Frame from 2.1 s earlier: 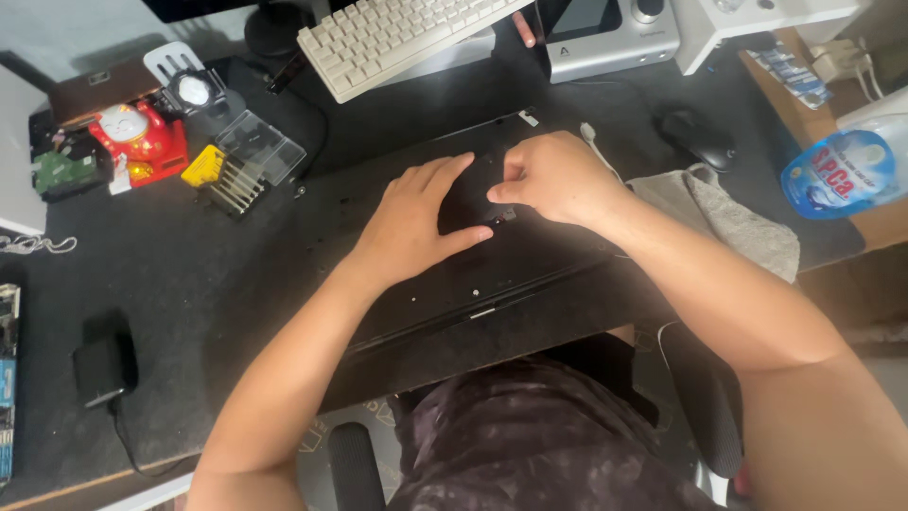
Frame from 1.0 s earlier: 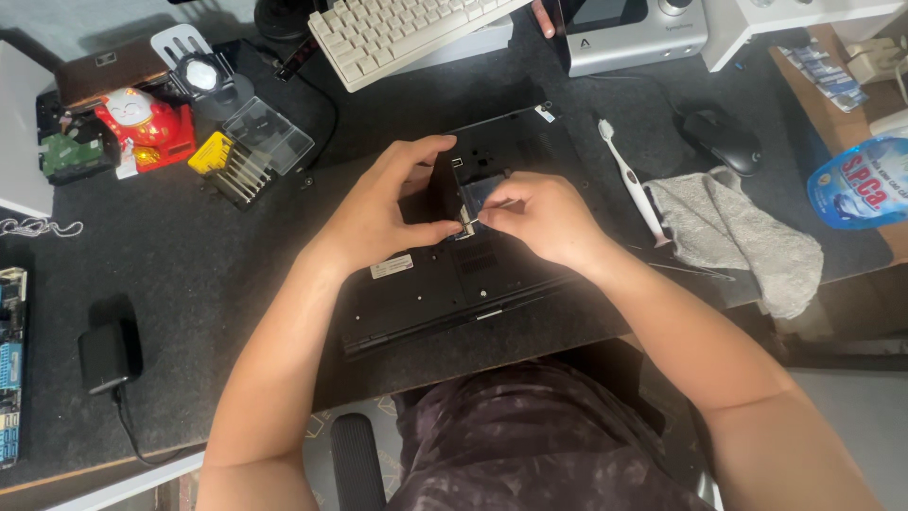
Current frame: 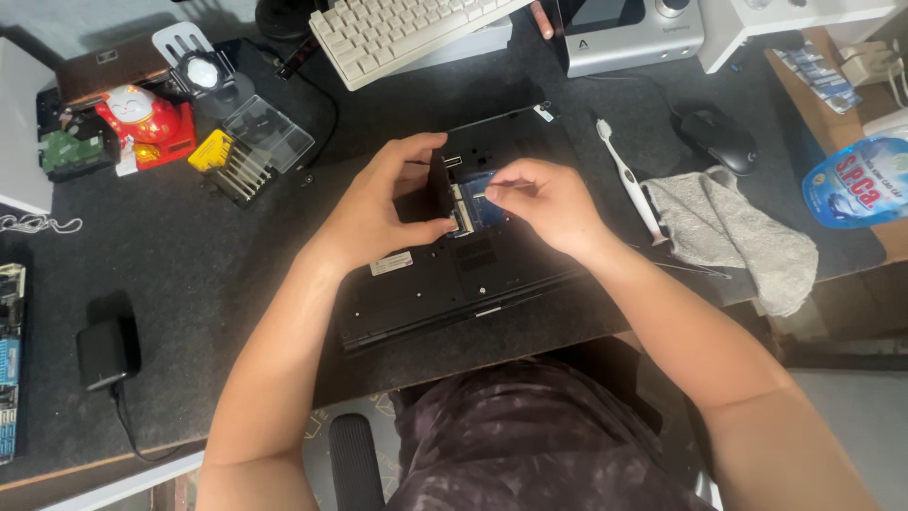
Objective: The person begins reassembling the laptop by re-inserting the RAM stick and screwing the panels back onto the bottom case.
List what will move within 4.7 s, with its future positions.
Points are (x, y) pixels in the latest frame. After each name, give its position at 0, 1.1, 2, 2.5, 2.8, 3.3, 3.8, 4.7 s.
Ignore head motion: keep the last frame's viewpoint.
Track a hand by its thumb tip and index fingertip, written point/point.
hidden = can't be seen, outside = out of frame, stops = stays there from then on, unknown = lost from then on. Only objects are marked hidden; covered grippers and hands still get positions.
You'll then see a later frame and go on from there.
black RAM cover panel: (434, 187) (425, 187) (423, 188) (423, 189) (466, 190) (499, 191) (483, 198) hidden
small silver screwdriver: (501, 189) (481, 197) (453, 180) (500, 146) (583, 114) (584, 137) (565, 150) (564, 149)
left hand: (451, 229)/(441, 136) (443, 228)/(424, 138) (443, 228)/(422, 140) (446, 228)/(425, 139) (478, 226)/(483, 146) (486, 231)/(489, 167) (483, 230)/(484, 189) (509, 216)/(488, 186)
right hand: (491, 191)/(490, 185) (461, 208)/(462, 202) (437, 190)/(447, 207) (499, 130)/(482, 153) (602, 94)/(575, 112) (605, 112)/(576, 132) (573, 126)/(546, 153) (575, 122)/(550, 146)

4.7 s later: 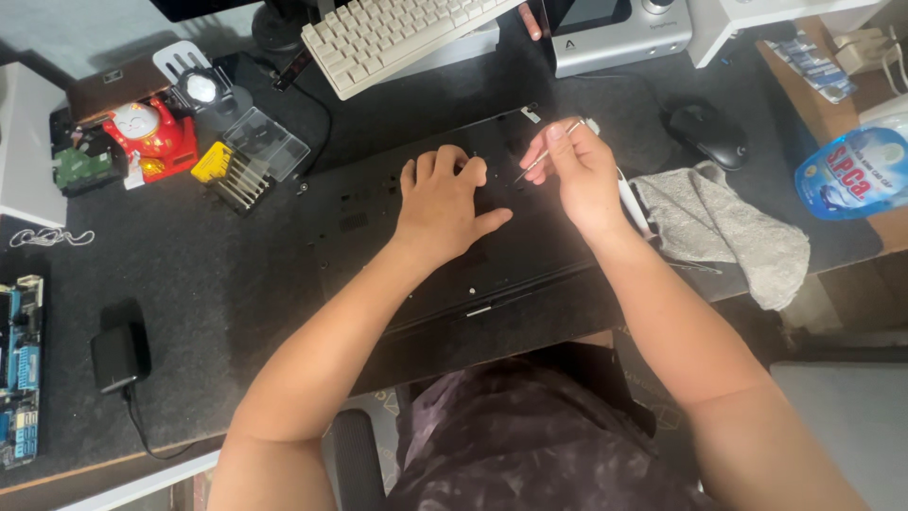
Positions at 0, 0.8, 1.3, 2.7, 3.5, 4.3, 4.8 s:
black laptop: (454, 238) (454, 238) (454, 238) (452, 252) (454, 271) (446, 265) (446, 265)
small silver screwdriver: (549, 150) (533, 158) (531, 159) (543, 182) (568, 204) (543, 217) (540, 220)
left hand: (499, 216)/(478, 188) (570, 291)/(489, 204) (530, 311)/(477, 229) (457, 312)/(450, 221) (490, 310)/(503, 230) (517, 375)/(504, 269) (561, 360)/(520, 263)
right hand: (558, 124)/(536, 147) (519, 149)/(512, 157) (522, 150)/(517, 160) (559, 161)/(538, 175) (561, 188)/(549, 216) (530, 201)/(537, 234) (528, 206)/(535, 236)

